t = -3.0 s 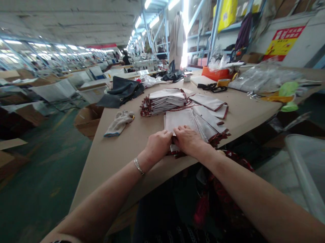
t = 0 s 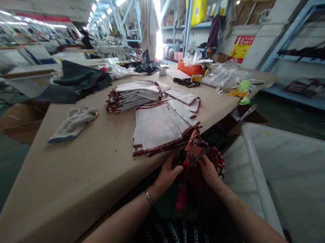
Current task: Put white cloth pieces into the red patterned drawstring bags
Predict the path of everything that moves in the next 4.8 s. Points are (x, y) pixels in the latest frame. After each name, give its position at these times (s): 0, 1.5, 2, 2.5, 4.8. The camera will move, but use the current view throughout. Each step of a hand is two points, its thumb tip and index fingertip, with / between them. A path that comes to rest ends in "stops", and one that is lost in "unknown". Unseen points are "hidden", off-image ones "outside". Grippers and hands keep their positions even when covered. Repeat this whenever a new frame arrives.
red patterned pouch with white lining: (192, 154) (210, 179) (204, 188) stops
red patterned pouch with white lining: (156, 126) (156, 126) (159, 127) (159, 124) (185, 158)
left hand: (183, 167)/(182, 156) (128, 148)/(129, 147) (147, 151)/(151, 152) (140, 147)/(142, 148) (170, 166)/(172, 169)
right hand: (198, 160)/(195, 158) (212, 165)/(215, 162) (178, 164)/(171, 160) (177, 132)/(171, 126) (197, 163)/(193, 156)

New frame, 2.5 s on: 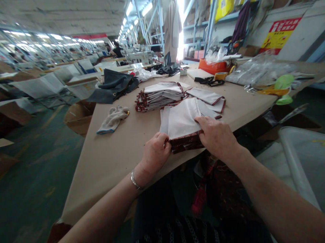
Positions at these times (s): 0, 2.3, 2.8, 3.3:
red patterned pouch with white lining: (184, 122) (208, 158) (265, 125) hidden
left hand: (167, 142)/(168, 143) (192, 163)/(195, 167) (175, 135)/(178, 130) (160, 144)/(166, 140)
right hand: (204, 130)/(197, 124) (221, 165)/(216, 157) (273, 119)/(261, 116) unknown

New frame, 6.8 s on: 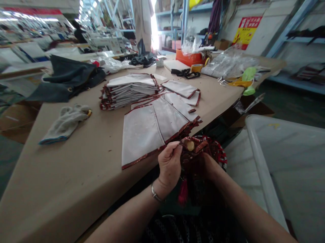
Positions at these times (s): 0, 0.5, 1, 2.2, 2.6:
red patterned pouch with white lining: (192, 159) (189, 161) (187, 162) hidden (202, 167)
red patterned pouch with white lining: (141, 134) (141, 134) (141, 134) (141, 135) (132, 134)
left hand: (183, 147)/(183, 146) (175, 153)/(173, 142) (185, 166)/(178, 153) (128, 167)/(133, 163) (125, 166)/(131, 166)

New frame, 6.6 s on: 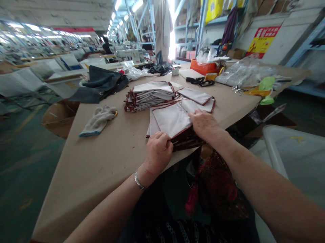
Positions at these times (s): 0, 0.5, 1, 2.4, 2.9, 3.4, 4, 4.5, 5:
red patterned pouch with white lining: (172, 120) (176, 119) (173, 144) (207, 159) (200, 155) (202, 159) (196, 163) (207, 145) (244, 175)
left hand: (168, 142)/(172, 143) (166, 131)/(165, 130) (168, 155)/(164, 155) (199, 165)/(196, 152) (186, 139)/(187, 143) (190, 161)/(189, 162) (200, 181)/(197, 161) (203, 154)/(202, 149) outside
right hand: (193, 120)/(188, 120) (195, 122)/(184, 112) (197, 172)/(185, 165) (203, 158)/(196, 158) (211, 155)/(207, 157) (206, 169)/(206, 169) (199, 168)/(194, 162) (208, 156)/(205, 146) (238, 154)/(240, 157)

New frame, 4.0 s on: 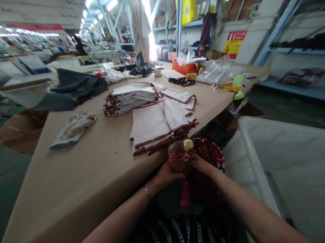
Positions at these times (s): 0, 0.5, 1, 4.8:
red patterned pouch with white lining: (179, 159) (181, 139) (216, 164) hidden
left hand: (186, 176)/(182, 158) (184, 149)/(183, 145) outside/(224, 230) (140, 148)/(144, 144)
right hand: (185, 164)/(181, 159) (189, 151)/(187, 142) (215, 145)/(217, 148) (230, 166)/(226, 163)

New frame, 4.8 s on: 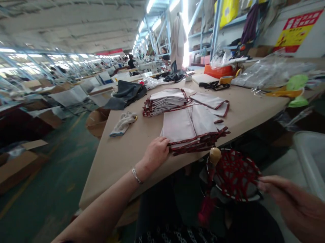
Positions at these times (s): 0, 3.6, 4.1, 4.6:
red patterned pouch with white lining: (178, 126) (204, 156) (216, 167) (224, 174)
left hand: (167, 146)/(171, 143) (192, 159)/(194, 161) (161, 134)/(163, 133) (161, 139)/(166, 136)
right hand: (269, 189)/(263, 183) (222, 166)/(218, 157) unknown

